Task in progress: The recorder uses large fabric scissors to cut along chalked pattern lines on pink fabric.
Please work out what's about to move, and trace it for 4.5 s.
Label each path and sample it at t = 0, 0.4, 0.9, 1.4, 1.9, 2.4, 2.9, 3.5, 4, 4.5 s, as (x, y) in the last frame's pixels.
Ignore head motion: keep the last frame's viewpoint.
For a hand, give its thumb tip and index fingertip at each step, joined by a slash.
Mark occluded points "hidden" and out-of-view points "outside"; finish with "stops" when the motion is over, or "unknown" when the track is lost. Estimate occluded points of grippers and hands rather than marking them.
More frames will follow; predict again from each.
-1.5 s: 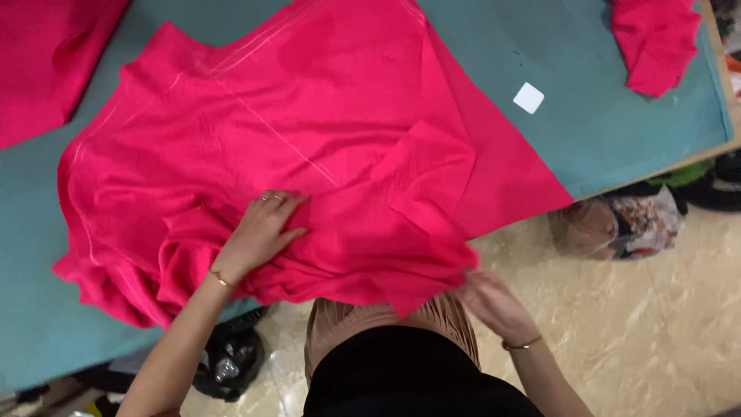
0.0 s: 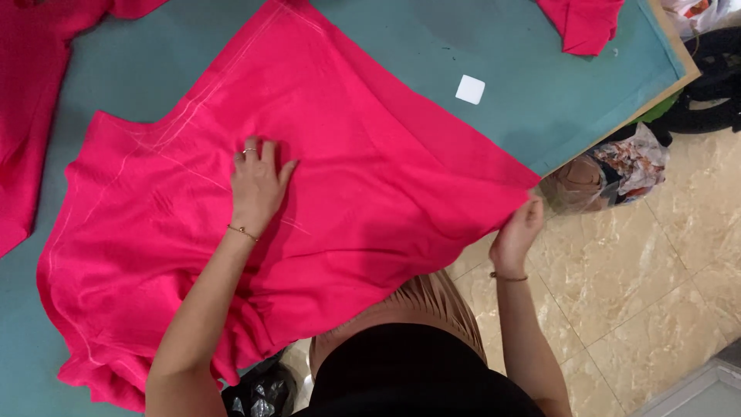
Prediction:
pink fabric piece with chalk lines: (284, 203) (284, 205) (289, 205) (290, 205) (282, 203) (274, 206) (272, 212) (285, 205) (261, 209) (255, 201)
left hand: (296, 163)/(271, 145) (284, 163)/(256, 153) (283, 200)/(275, 186) (278, 195)/(273, 184) (289, 185)/(287, 168) (311, 153)/(293, 133) (171, 194)/(136, 182) (83, 200)/(49, 209) (100, 221)/(91, 205) (63, 214)/(47, 215)
right hand: (516, 195)/(510, 198) (523, 203)/(540, 197) (514, 208)/(493, 195) (503, 222)/(496, 209) (502, 201)/(498, 195) (518, 213)/(532, 202) (359, 238)/(358, 222) (285, 278)/(274, 258) (274, 279)/(262, 258) (275, 257)/(262, 235)

